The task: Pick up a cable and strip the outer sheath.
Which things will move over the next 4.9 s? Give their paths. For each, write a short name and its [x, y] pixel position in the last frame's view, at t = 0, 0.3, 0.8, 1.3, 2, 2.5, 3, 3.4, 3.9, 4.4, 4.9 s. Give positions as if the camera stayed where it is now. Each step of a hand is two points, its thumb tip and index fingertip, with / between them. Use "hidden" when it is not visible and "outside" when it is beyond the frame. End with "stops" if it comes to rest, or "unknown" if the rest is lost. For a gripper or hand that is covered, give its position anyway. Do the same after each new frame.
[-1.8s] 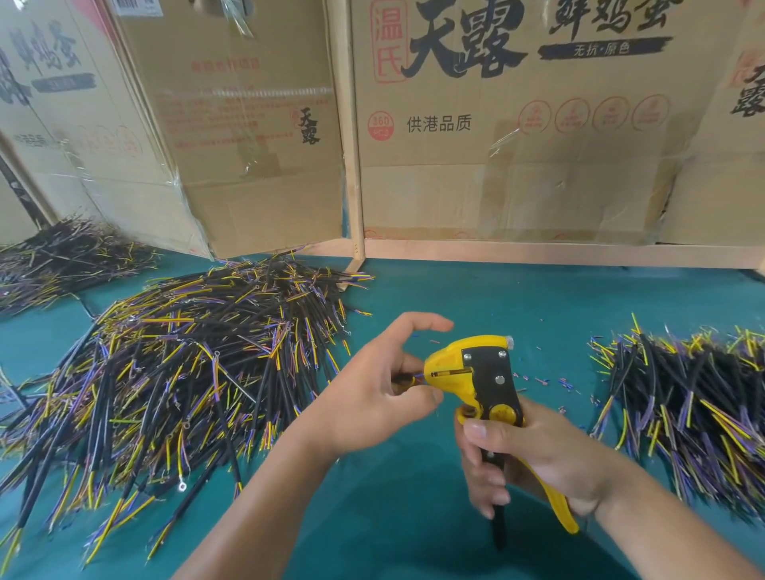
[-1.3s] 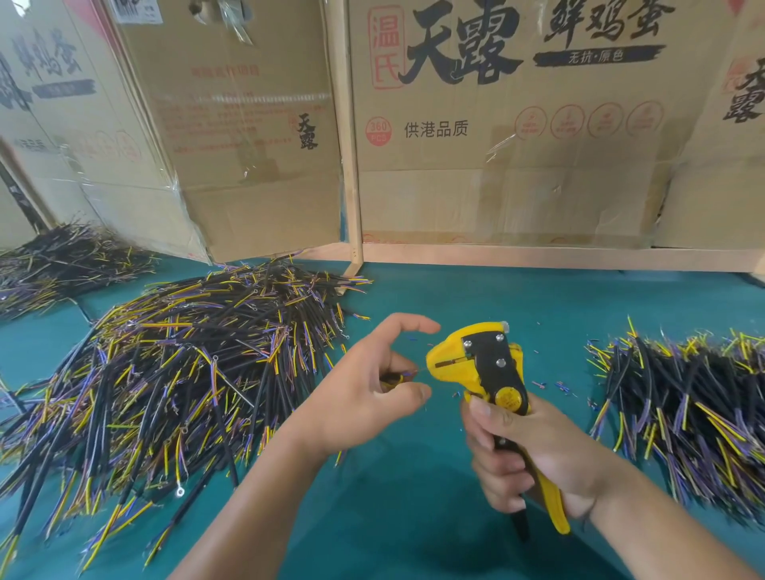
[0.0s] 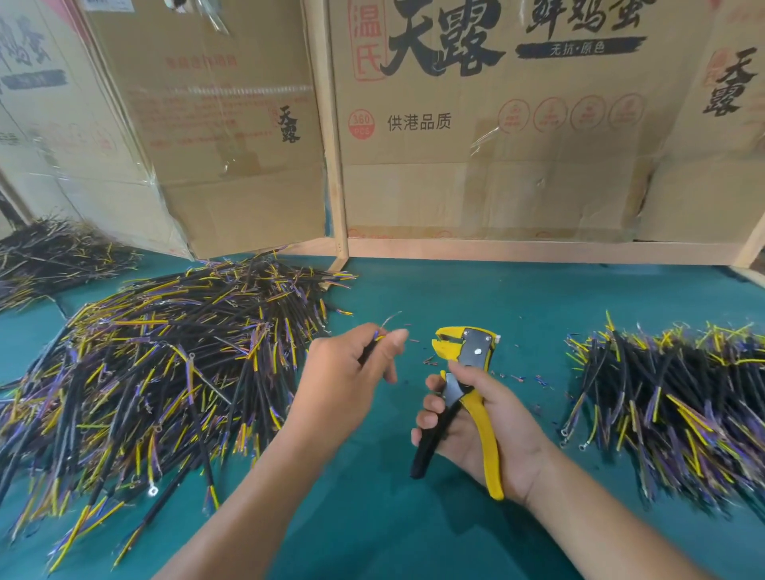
yellow and black wire stripper: [463, 385] [468, 400] [465, 392] [462, 384] [461, 385] [461, 384] [460, 383] [457, 384] stops
short black cable with colored wires: [368, 349] [472, 314] hidden hidden hidden hidden hidden hidden hidden hidden hidden
short black cable with colored wires: hidden hidden hidden hidden [222, 461] [247, 382] [374, 375] [396, 376] [392, 379] [358, 391] [348, 391]
left hand: [402, 331]/[391, 371] [501, 291]/[509, 338] unknown

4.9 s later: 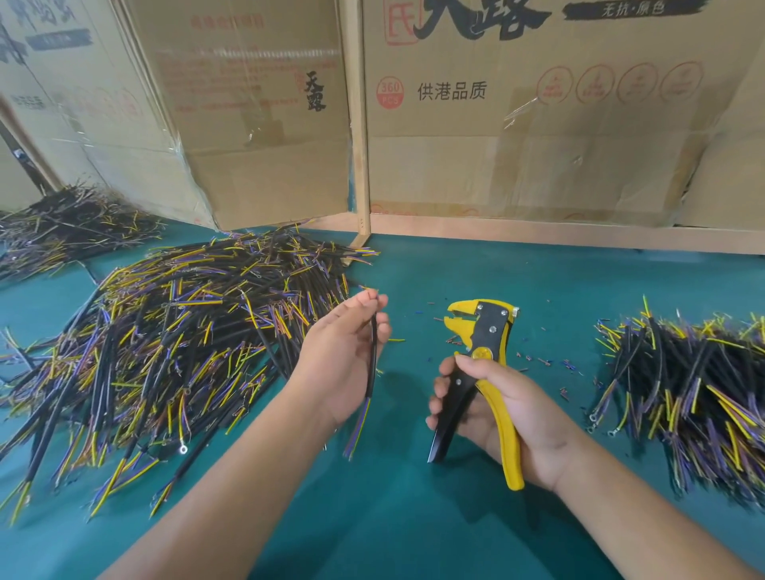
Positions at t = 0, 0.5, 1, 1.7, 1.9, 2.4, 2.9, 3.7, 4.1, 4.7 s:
yellow and black wire stripper: [482, 362] [480, 362] [498, 351] [495, 359] [486, 371] [486, 376] [484, 377] [501, 363] [506, 359] [490, 366]
short black cable with colored wires: [372, 365] [378, 358] [395, 330] [381, 321] [386, 320] [395, 329] [403, 328] [398, 322] [402, 318] [391, 315]
left hand: [379, 301]/[380, 292] [387, 294]/[384, 288] [408, 305]/[404, 309] [399, 321]/[411, 321] [399, 327]/[418, 322] [405, 334]/[427, 319] [407, 336]/[428, 320] [407, 331]/[430, 311] [407, 318]/[426, 310] [395, 309]/[415, 309]
right hand: [446, 362]/[434, 376] [450, 364]/[435, 378] [464, 354]/[450, 361] [453, 366]/[458, 382] [443, 390]/[452, 399] [443, 394]/[454, 408] [441, 389]/[450, 410] [457, 344]/[476, 398] [469, 335]/[480, 391] [451, 363]/[447, 391]

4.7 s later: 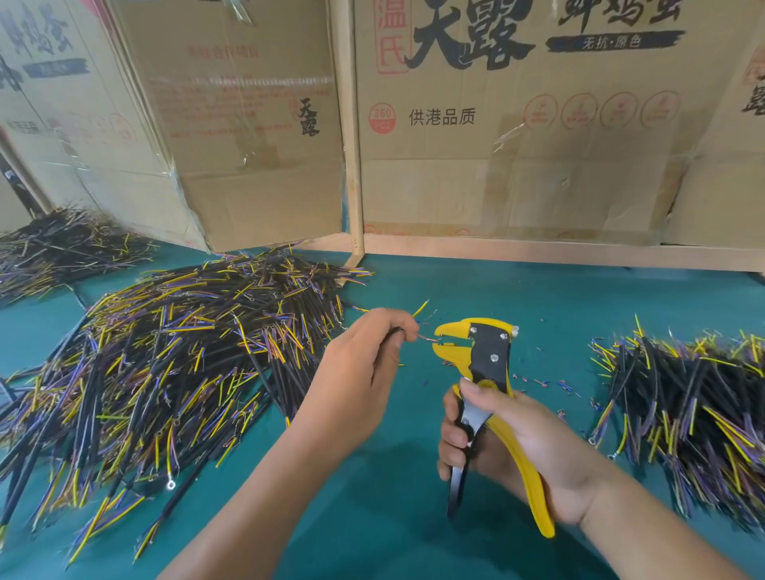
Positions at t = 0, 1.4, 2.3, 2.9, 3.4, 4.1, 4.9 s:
yellow and black wire stripper: [488, 392] [478, 404] [480, 409] [479, 408] [479, 408] [485, 409] [479, 396]
short black cable with colored wires: [387, 340] [403, 348] [411, 344] [404, 340] [407, 339] [406, 343] [395, 340]
left hand: [391, 333]/[411, 334] [412, 346]/[432, 344] [415, 336]/[418, 355] [412, 334]/[413, 362] [414, 334]/[411, 361] [413, 336]/[403, 364] [400, 330]/[393, 359]
right hand: [448, 390]/[445, 419] [436, 395]/[438, 433] [435, 401]/[434, 440] [439, 399]/[438, 440] [440, 405]/[443, 443] [442, 397]/[443, 447] [453, 392]/[452, 434]

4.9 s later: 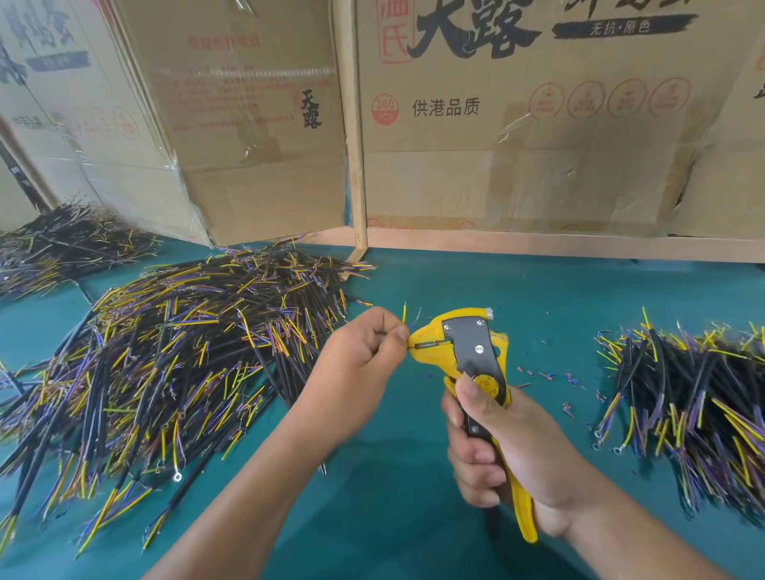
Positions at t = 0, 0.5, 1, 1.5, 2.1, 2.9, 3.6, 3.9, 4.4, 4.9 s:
yellow and black wire stripper: [484, 389] [544, 355] [488, 377] [481, 404] [479, 414] [483, 413] [485, 400] [531, 373] [490, 393] [488, 392]
short black cable with colored wires: [399, 332] [322, 300] [389, 344] [394, 351] [400, 357] [401, 359] [402, 357] [330, 325] [356, 342] [357, 350]
left hand: [404, 323]/[398, 352] [317, 300]/[318, 322] [389, 340]/[389, 347] [393, 344]/[393, 354] [400, 358]/[398, 359] [400, 364]/[400, 362] [394, 363]/[396, 366] [328, 336]/[325, 343] [358, 341]/[353, 350] [370, 350]/[360, 360]
right hand: [458, 384]/[457, 427] [496, 342]/[503, 379] [458, 394]/[436, 384] [452, 420]/[426, 407] [453, 432]/[424, 417] [439, 412]/[425, 441] [450, 420]/[443, 428] [499, 385]/[472, 387] [458, 398]/[430, 395] [455, 402]/[433, 398]

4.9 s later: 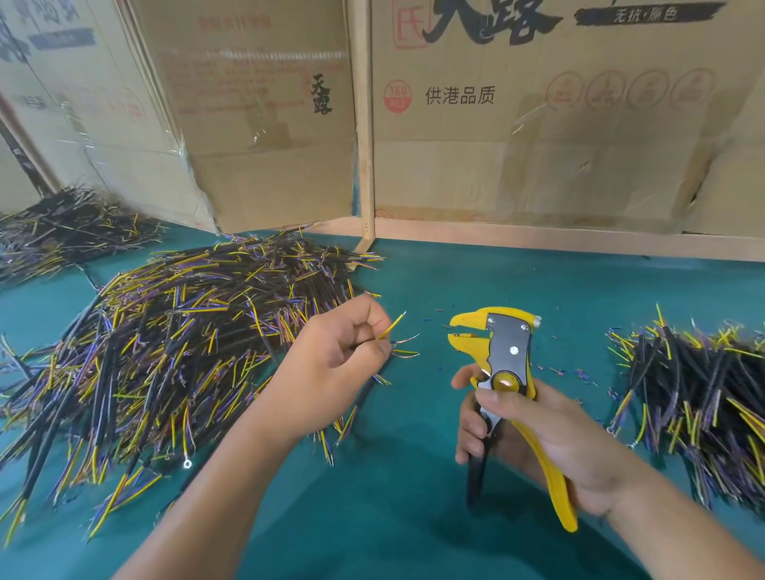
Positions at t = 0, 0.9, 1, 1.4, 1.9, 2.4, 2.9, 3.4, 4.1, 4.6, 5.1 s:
yellow and black wire stripper: [506, 386] [530, 342] [525, 346] [506, 358] [504, 359] [507, 362] [519, 334] [501, 364] stops
short black cable with colored wires: [373, 341] [362, 326] [361, 324] [356, 323] [363, 330] [420, 347] hidden hidden hidden hidden hidden
short black cable with colored wires: [378, 378] [378, 378] [378, 378] [378, 378] [378, 378] [365, 369] [356, 363] [348, 358] [403, 331] [408, 331] [410, 372]
left hand: [386, 341]/[375, 351] [387, 321]/[385, 323] [382, 315]/[388, 320] [377, 307]/[380, 314] [393, 314]/[391, 336] [435, 286]/[459, 293] unknown
right hand: [471, 396]/[448, 391] [511, 369]/[484, 320] [507, 363]/[479, 322] [495, 373]/[457, 353] [488, 385]/[453, 380] [485, 383]/[457, 379] [505, 371]/[480, 387] [483, 384]/[452, 380] stops

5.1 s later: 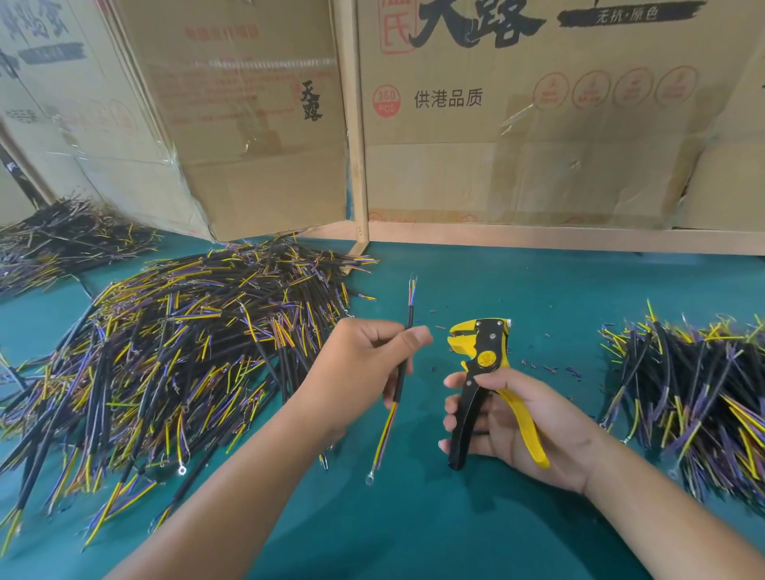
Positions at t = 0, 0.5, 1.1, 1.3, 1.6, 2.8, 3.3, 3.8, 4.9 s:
yellow and black wire stripper: [486, 365] [486, 366] [485, 366] [485, 366] [485, 366] [486, 364] [488, 372] [488, 383] [484, 388]
short black cable with colored wires: [400, 373] [391, 375] [402, 344] [409, 347] [404, 348] [399, 330] [389, 331] [406, 338] [410, 348]
left hand: [427, 329]/[411, 374] [417, 326]/[421, 311] [425, 322]/[433, 319] [421, 335]/[440, 324] [438, 343]/[428, 350] [396, 326]/[418, 336] [396, 325]/[410, 351] [403, 321]/[402, 361] [401, 309]/[408, 370]
right hand: [469, 381]/[441, 385] [467, 380]/[441, 386] [467, 382]/[442, 386] [466, 384]/[440, 387] [467, 383]/[442, 388] [470, 387]/[438, 382] [472, 400]/[438, 392] [471, 415]/[434, 409] [469, 401]/[448, 437]

